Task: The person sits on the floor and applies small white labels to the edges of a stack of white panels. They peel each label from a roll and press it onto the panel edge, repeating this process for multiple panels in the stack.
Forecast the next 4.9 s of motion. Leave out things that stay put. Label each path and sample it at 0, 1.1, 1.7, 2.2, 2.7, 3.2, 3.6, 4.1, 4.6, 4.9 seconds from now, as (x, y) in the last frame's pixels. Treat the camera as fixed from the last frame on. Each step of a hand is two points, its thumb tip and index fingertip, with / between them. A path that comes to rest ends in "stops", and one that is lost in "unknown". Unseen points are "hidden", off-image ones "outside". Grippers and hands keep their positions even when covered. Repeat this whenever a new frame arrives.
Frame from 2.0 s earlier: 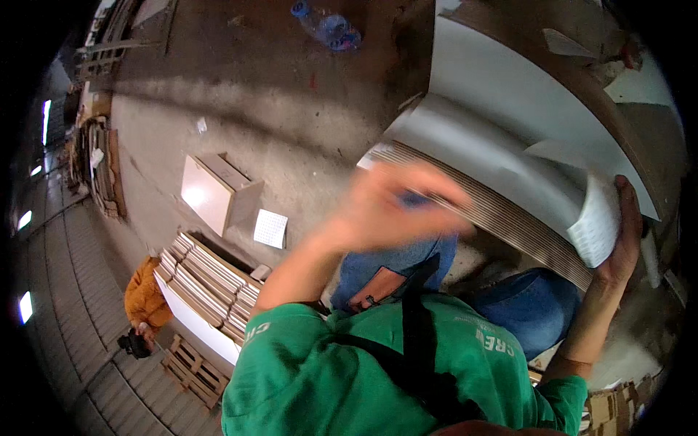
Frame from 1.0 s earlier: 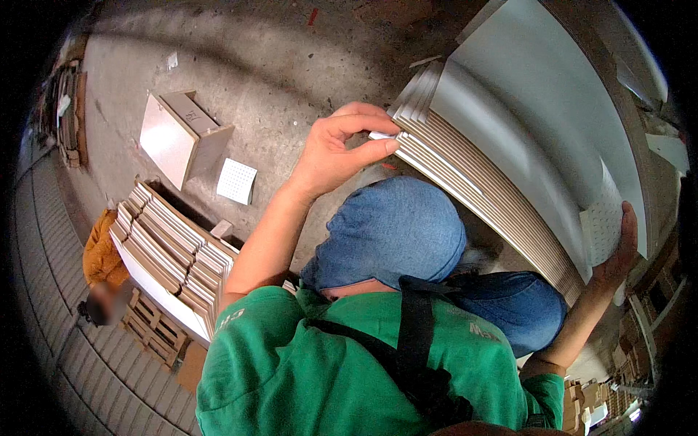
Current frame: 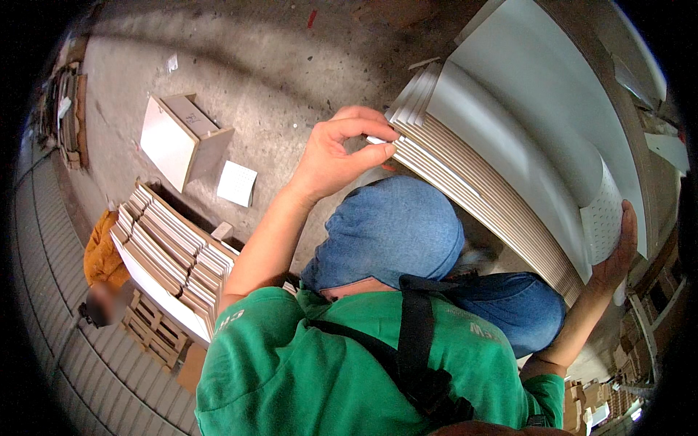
white label sheet: (602, 218) (600, 214) (600, 212) (600, 212) (599, 210) (601, 212) (602, 212) (583, 207) (587, 212) (598, 214)
left hand: (388, 153)/(391, 138) (401, 149)/(390, 120) (401, 124)/(394, 119) (411, 140)/(407, 122) (414, 140)/(407, 123) (413, 132)/(408, 120) (410, 129)/(409, 113) (430, 86)/(435, 67) (566, 257)/(574, 231) (580, 243)/(588, 207)
right hand: (629, 217)/(621, 200) (620, 221)/(622, 201) (625, 218)/(619, 201) (627, 217)/(621, 199) (626, 221)/(622, 199) (627, 218)/(623, 200) (627, 217)/(624, 199) (616, 212)/(611, 197) (605, 196)/(599, 177) (591, 261)/(597, 221)

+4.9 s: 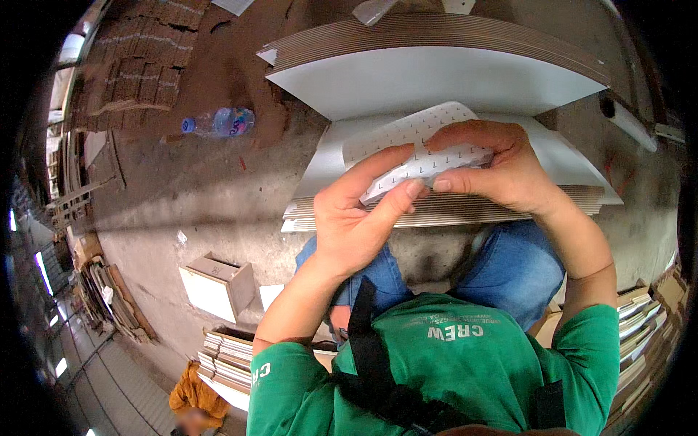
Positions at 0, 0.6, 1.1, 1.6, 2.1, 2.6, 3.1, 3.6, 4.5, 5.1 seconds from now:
white label sheet: (414, 150) (420, 151) (416, 148) (383, 164) (389, 132) (303, 110) (259, 63) (258, 60) (262, 67) (259, 66)
white panel: (431, 78) (431, 78) (431, 78) (431, 78) (431, 78) (431, 78) (429, 84) (438, 125) hidden hidden
left hand: (414, 190)/(407, 155) (399, 179)/(398, 161) (387, 169)/(388, 153) (393, 176)/(387, 140) (391, 179)/(392, 142) (285, 147)/(273, 125) (274, 74)/(256, 74) (270, 108)/(262, 78) (272, 88)/(262, 78) (272, 80)/(258, 77)
right hand: (445, 189)/(431, 151) (437, 176)/(437, 155) (445, 156)/(442, 134) (423, 174)/(410, 157) (410, 187)/(388, 162) (490, 112)/(483, 106) (541, 86)/(546, 84) (580, 89)/(581, 79) (560, 86)/(568, 82) (588, 87)/(594, 89)

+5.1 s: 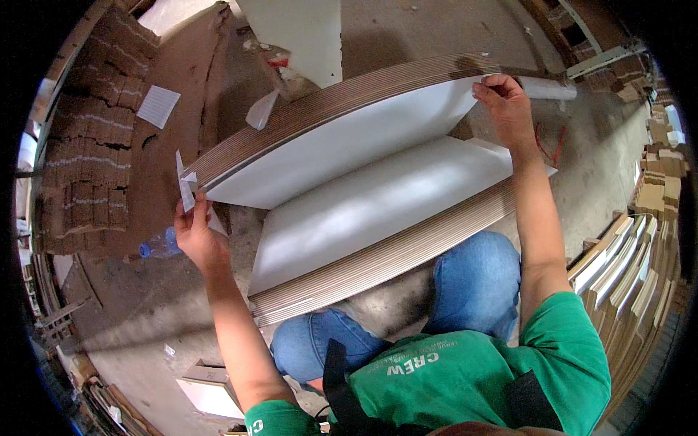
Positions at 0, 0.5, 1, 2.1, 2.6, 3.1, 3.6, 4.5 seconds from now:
white label sheet: (188, 187) (190, 192) (192, 201) (244, 273) (246, 280) (259, 240) (185, 192) (181, 187)
white panel: (349, 142) (347, 139) (355, 177) (376, 204) stops
left hand: (201, 199)/(190, 197) (204, 195)/(193, 192) (214, 225)/(189, 214) (266, 296)/(252, 280) (277, 292)/(267, 272) (251, 271)/(238, 246) (204, 189)/(184, 195) (201, 188)/(186, 189)
right hand: (477, 88)/(484, 86) (446, 92)/(454, 82) (468, 103)/(472, 103) (266, 252)/(258, 243) (294, 292)/(283, 282) (297, 234)/(291, 232) (421, 116)/(422, 108) (437, 91)/(446, 85)

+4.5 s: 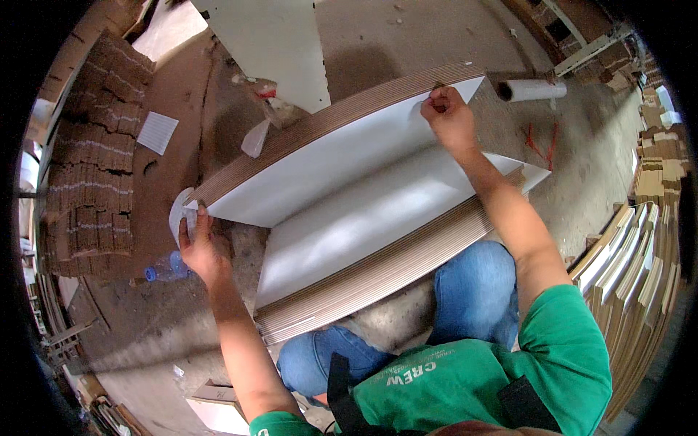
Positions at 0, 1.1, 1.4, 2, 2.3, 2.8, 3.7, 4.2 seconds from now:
white label sheet: (183, 214) (174, 228) (181, 238) (234, 298) (233, 299) (239, 291) (170, 235) (189, 219)
white panel: (340, 158) (343, 159) (349, 175) (337, 233) stops
left hand: (202, 214)/(188, 215) (205, 214)/(188, 216) (213, 239)/(191, 230) (252, 320)/(236, 305) (262, 315)/(249, 303) (271, 307)/(258, 294) (199, 232)/(171, 236) (206, 218)/(187, 216)
right hand: (424, 105)/(432, 98) (439, 98)/(449, 91) (461, 112)/(465, 109) (270, 285)/(238, 258) (279, 290)/(256, 287) (289, 283)/(275, 277) (389, 153)/(386, 146) (432, 96)/(438, 95)

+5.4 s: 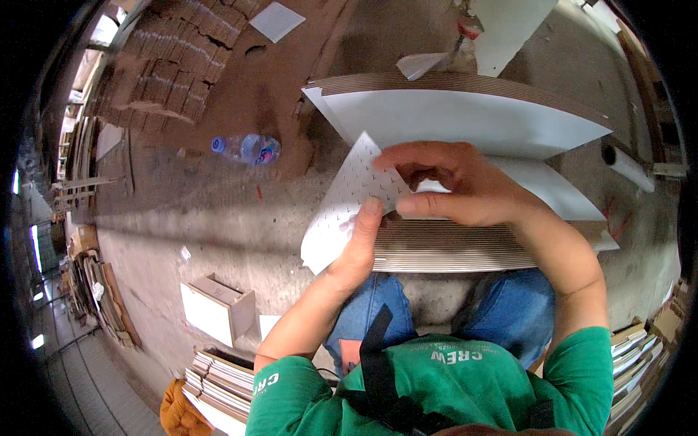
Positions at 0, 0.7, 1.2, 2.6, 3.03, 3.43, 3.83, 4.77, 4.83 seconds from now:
white label sheet: (349, 198) (345, 205) (347, 211) (319, 176) (336, 130) (333, 137) (334, 143) (329, 173) (329, 170)
white panel: (456, 118) (456, 118) (456, 118) (456, 118) (456, 118) (487, 124) (495, 134) (482, 146) (480, 147)
left hand: (377, 203)/(395, 186) (371, 199)/(381, 187) (388, 201)/(389, 192) (332, 162)/(355, 169) (373, 126)/(363, 125) (374, 128)/(367, 132) (371, 134)/(362, 127) (367, 168)/(358, 152) (363, 165)/(353, 148)
right hand: (400, 197)/(382, 184) (408, 199)/(400, 178) (416, 208)/(405, 194) (470, 141)/(464, 133) (517, 120)/(523, 115) (562, 123)/(552, 128) (565, 135)/(563, 124) (552, 110)/(555, 100) (561, 109)/(567, 102)

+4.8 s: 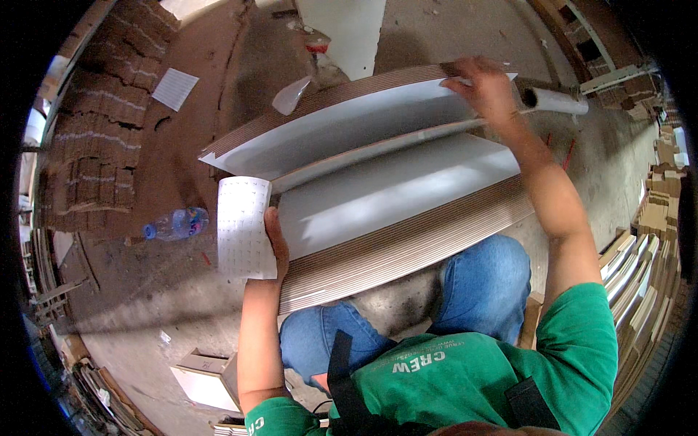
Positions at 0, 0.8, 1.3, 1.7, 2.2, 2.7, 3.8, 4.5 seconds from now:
white label sheet: (245, 227) (224, 188) (224, 190) (231, 208) (202, 194) (179, 213) (304, 206) (307, 220)
white panel: (380, 149) (386, 199) (386, 199) (386, 199) hidden hidden hidden hidden
white panel: (354, 121) (354, 121) (354, 121) (365, 142) (369, 198) (369, 198) hidden hidden
white panel: hidden hidden hidden (348, 121) (348, 121) (333, 141) (373, 209) (373, 209)
left hand: (272, 212)/(261, 197) (260, 166)/(253, 159) (260, 166)/(253, 160) (254, 196)/(250, 184) (194, 180)/(196, 175) (203, 179)/(208, 166) (299, 262)/(268, 218) (321, 261)/(300, 236)
right hand: (455, 77)/(459, 66) (415, 107)/(425, 104) (410, 103)/(426, 106) (462, 73)/(459, 87) (445, 89)/(446, 74) (458, 104)/(454, 85) (347, 193)/(336, 174) (340, 239)/(333, 220)

